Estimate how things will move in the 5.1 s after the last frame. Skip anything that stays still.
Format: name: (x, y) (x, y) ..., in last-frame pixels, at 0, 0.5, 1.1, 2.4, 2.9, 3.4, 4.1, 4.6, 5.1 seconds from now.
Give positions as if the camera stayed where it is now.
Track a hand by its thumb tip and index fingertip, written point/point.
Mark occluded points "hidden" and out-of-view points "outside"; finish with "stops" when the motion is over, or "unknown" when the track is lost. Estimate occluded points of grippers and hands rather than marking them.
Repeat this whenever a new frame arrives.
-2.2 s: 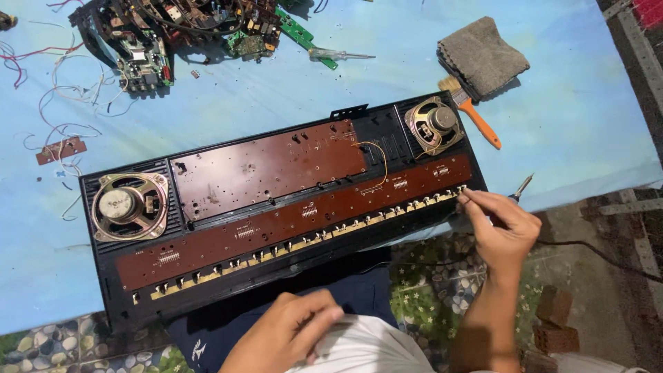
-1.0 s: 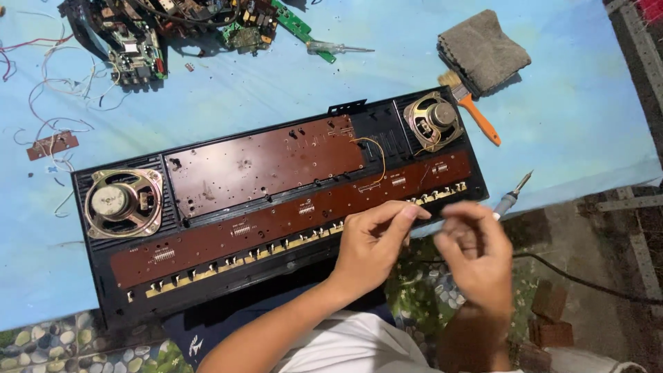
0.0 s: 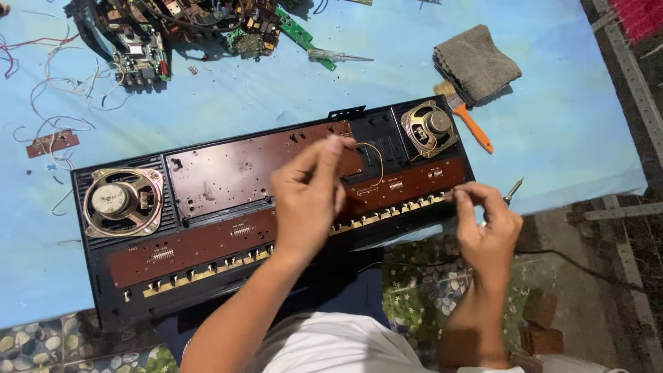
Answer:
thin black wire: (394, 166) (441, 114) (392, 117) (396, 123) (394, 122) (391, 123) (395, 125) (392, 127) (390, 128)
left hand: (333, 144)/(355, 145) (429, 121)/(436, 112) (390, 127)/(396, 118) (392, 129)/(396, 123) (390, 129)/(394, 125) (384, 128)/(387, 120) (388, 136)/(393, 131) stops
right hand: (459, 188)/(455, 189) (474, 170)/(472, 169) (450, 171)/(448, 168) (462, 178)/(460, 175) (459, 173)/(458, 171) (452, 171)/(451, 171) (455, 173)/(457, 175) stops

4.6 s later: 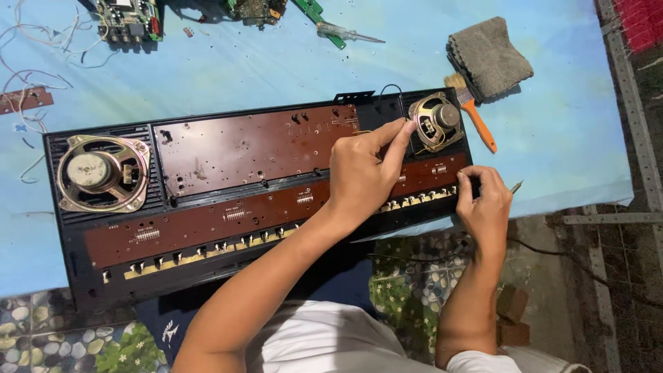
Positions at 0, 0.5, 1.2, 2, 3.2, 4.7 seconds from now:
thin black wire: (407, 118) (405, 120) (403, 119) (406, 118) (399, 116) (460, 119)
left hand: (409, 129)/(411, 123) (408, 129)/(411, 125) (402, 129)/(408, 123) (399, 129)/(406, 124) (398, 126)/(402, 118) (443, 210)/(430, 196)
right hand: (461, 173)/(463, 176) (461, 171)/(461, 174) (457, 170)/(459, 175) (460, 173)/(463, 176) (457, 171)/(459, 175) (459, 98)/(440, 72)

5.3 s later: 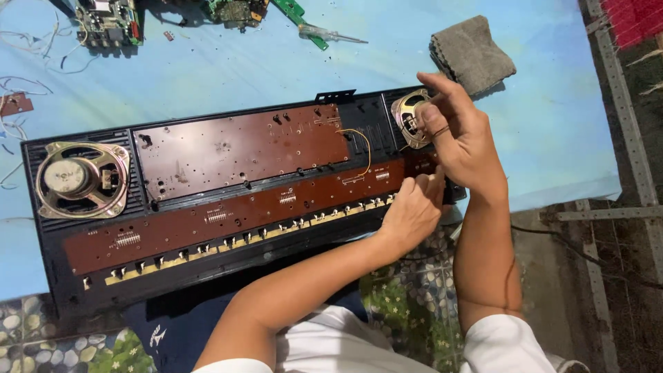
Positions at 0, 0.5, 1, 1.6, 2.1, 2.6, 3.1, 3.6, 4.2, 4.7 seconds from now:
thin black wire: (439, 131) (444, 116) (392, 83) (375, 132) (377, 140) (379, 146) stops
left hand: (440, 204)/(433, 198) (457, 202)/(444, 171) (434, 201)/(436, 170) (435, 209)/(428, 209) stops
right hand: (428, 106)/(419, 76) (437, 94)/(404, 92) (364, 67)/(361, 55) (342, 102)/(347, 97) (347, 104)/(350, 98) (349, 107)/(353, 101) (346, 106)/(352, 101) (341, 111)/(345, 106) stops

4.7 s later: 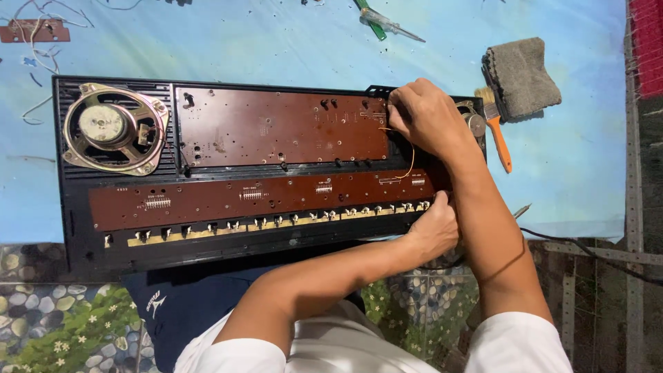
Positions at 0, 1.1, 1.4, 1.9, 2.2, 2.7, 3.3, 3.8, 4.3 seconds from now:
thin black wire: (420, 153) (419, 155) (419, 157) (418, 157) (418, 156) (419, 154) (424, 153) (490, 149) hidden
left hand: (452, 223)/(447, 223) (454, 224)/(450, 222) (455, 224)/(450, 222) (456, 224)/(452, 221) (453, 224)/(449, 222) (453, 224)/(450, 222) (451, 223)/(447, 218) (464, 208)/(470, 193) (408, 270)/(410, 259)
right hand: (391, 107)/(398, 103) (393, 102)/(392, 101) (393, 104)/(396, 106) (390, 103)/(393, 104) (387, 102)/(391, 102) (393, 103)/(393, 101) (387, 103)/(389, 95) (499, 136)/(499, 121) (496, 183)/(503, 170)

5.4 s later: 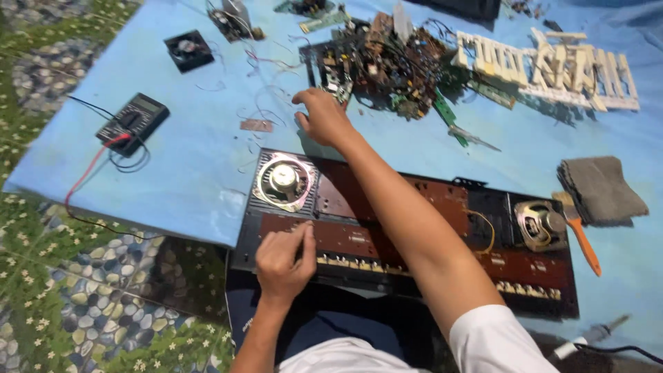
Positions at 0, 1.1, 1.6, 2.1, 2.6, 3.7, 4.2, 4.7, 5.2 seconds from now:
thin red wire: (267, 62) (267, 62) (253, 53) (272, 18) outside outside (379, 165) (462, 187) (402, 205)
black piano key assembly with circuit board: (326, 70) (326, 70) (326, 70) (326, 70) (327, 75) (330, 101) stops
left hand: (309, 227)/(311, 223) (307, 221)/(306, 215) (304, 216)/(304, 209) (301, 222)/(300, 210) (297, 224)/(298, 212) (292, 215)/(291, 199) (356, 202)/(331, 156) (348, 221)/(324, 198) (356, 267)/(336, 284)
right hand: (298, 115)/(296, 104) (278, 76)/(273, 56) (255, 61)/(252, 58) (287, 26)/(283, 13) (343, 4)/outside outside (393, 179)/(391, 161) (488, 194)/(498, 178) (462, 166)/(469, 153)

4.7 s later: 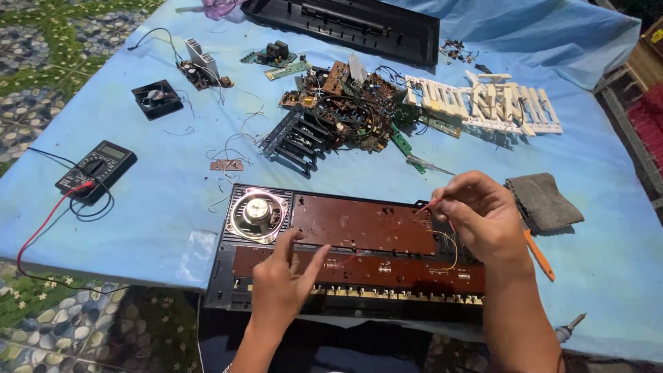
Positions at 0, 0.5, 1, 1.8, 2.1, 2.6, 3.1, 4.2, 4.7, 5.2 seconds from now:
thin red wire: (427, 207) (375, 232) (348, 169) hidden hidden hidden hidden hidden hidden hidden
thin grey wire: hidden hidden hidden hidden hidden hidden (383, 32) (391, 289) (428, 283) (403, 295)
left hand: (324, 251)/(297, 230) (335, 297)/(316, 318) (268, 279)/(263, 311) (260, 291)/(256, 315) (256, 295)/(251, 323) (256, 295)/(249, 325) (267, 287)/(249, 263) (332, 315)/(314, 334) (338, 325)/(324, 339) (325, 323)/(308, 341)
right hand: (447, 208)/(452, 192) (423, 187)/(426, 174) (429, 108)/(433, 101) (377, 111)/(364, 99) (363, 123)/(356, 118) (367, 118)/(364, 117) (404, 48)/(406, 48) (444, 273)/(446, 268) (537, 245)/(539, 247) (560, 241)/(561, 245)

